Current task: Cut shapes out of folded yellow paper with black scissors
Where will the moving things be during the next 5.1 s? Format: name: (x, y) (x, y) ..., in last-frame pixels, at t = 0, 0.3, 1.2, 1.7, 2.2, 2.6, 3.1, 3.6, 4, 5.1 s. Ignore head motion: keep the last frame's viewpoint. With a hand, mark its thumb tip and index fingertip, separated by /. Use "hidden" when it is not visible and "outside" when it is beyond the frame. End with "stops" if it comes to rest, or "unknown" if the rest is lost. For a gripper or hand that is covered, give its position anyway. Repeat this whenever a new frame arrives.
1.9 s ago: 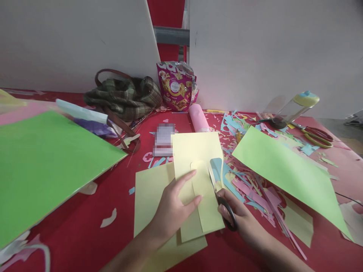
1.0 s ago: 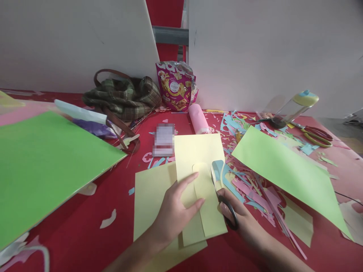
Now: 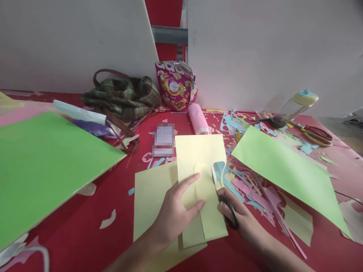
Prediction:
left hand: (201, 199)/(198, 175) (201, 198)/(199, 175) (203, 201)/(200, 176) (202, 201)/(201, 177) (203, 202)/(201, 178) (203, 203)/(202, 178) (203, 203)/(202, 178) (204, 204)/(203, 179) (204, 205)/(203, 180) (200, 207)/(203, 181)

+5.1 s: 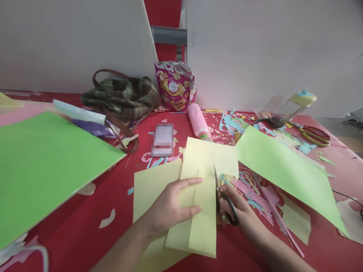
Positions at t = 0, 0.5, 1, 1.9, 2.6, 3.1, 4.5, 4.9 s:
left hand: (198, 206)/(202, 180) (195, 207)/(200, 181) (195, 211)/(200, 182) (197, 214)/(201, 184) (203, 209)/(205, 182) (202, 209)/(204, 182) (196, 213)/(202, 185) (195, 215)/(201, 186)
right hand: (220, 197)/(221, 200) (220, 198)/(222, 200) (221, 198)/(222, 201) (228, 204)/(225, 203) (225, 198)/(223, 200) (224, 198)/(225, 201) (230, 203)/(226, 203) (229, 204)/(228, 206)

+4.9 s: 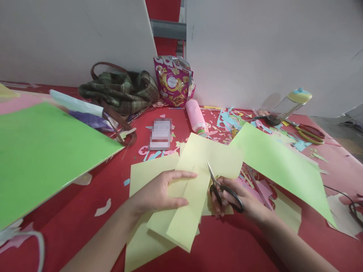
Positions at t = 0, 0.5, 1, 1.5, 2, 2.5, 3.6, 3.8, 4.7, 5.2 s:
black-handled scissors: (218, 187) (219, 188) (225, 190) (222, 189) (219, 187) stops
left hand: (189, 203)/(196, 177) (189, 200)/(195, 174) (187, 202)/(196, 177) (190, 207)/(198, 178) (193, 202)/(198, 175) stops
right hand: (222, 193)/(221, 196) (227, 192)/(221, 198) (233, 192)/(233, 201) (230, 198)/(224, 198) (227, 193)/(223, 196) (223, 190)/(219, 193) stops

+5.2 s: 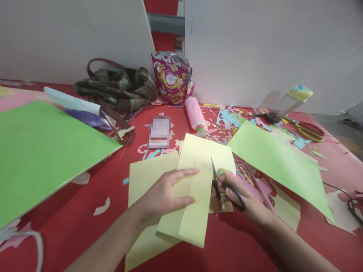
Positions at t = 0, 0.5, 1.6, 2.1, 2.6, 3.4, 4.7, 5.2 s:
black-handled scissors: (220, 184) (219, 183) (220, 185) (221, 186) (221, 187) (225, 196) (222, 193) (223, 193)
folded yellow paper: (198, 185) (197, 186) (196, 188) (194, 189) (193, 189) (192, 195) (190, 200) (190, 200)
left hand: (194, 199)/(199, 172) (195, 200)/(198, 172) (191, 202)/(197, 174) (189, 204)/(197, 175) (188, 202)/(196, 174) (186, 209)/(198, 181) (187, 216)/(199, 184) (186, 216)/(199, 184)
right hand: (224, 189)/(220, 192) (224, 190)/(220, 192) (228, 194)/(225, 195) (230, 193)/(225, 199) (233, 194)/(226, 201) (236, 200)/(233, 207) (242, 204)/(229, 204) (240, 204)/(232, 205)

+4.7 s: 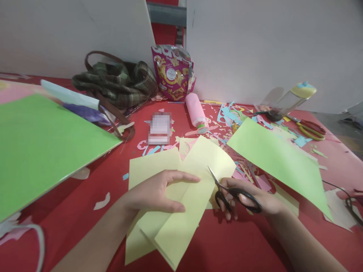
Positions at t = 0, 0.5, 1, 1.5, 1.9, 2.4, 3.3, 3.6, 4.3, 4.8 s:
right hand: (242, 200)/(229, 201) (240, 201)/(231, 202) (240, 202)/(231, 203) (237, 203)/(230, 202) (236, 204)/(230, 202) (236, 203)/(231, 201) (236, 203)/(232, 200) (237, 203)/(230, 200) (235, 205)/(231, 199) (235, 206)/(233, 199)

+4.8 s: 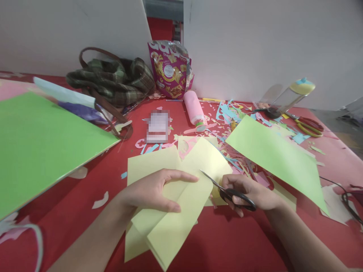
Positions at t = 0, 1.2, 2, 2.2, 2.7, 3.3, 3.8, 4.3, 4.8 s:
black-handled scissors: (223, 191) (225, 193) (221, 193) (221, 192) (221, 192) (222, 198) (222, 200) (225, 206) (227, 202)
folded yellow paper: (185, 196) (185, 199) (184, 202) (184, 202) (184, 203) (181, 209) (181, 212) (180, 220) (181, 212)
right hand: (233, 202)/(231, 196) (238, 203)/(232, 196) (233, 201)/(224, 196) (232, 201)/(225, 197) (231, 201)/(223, 197) (233, 207)/(227, 200) (233, 210)/(227, 202) (235, 221)/(230, 207) (239, 215)/(229, 203)

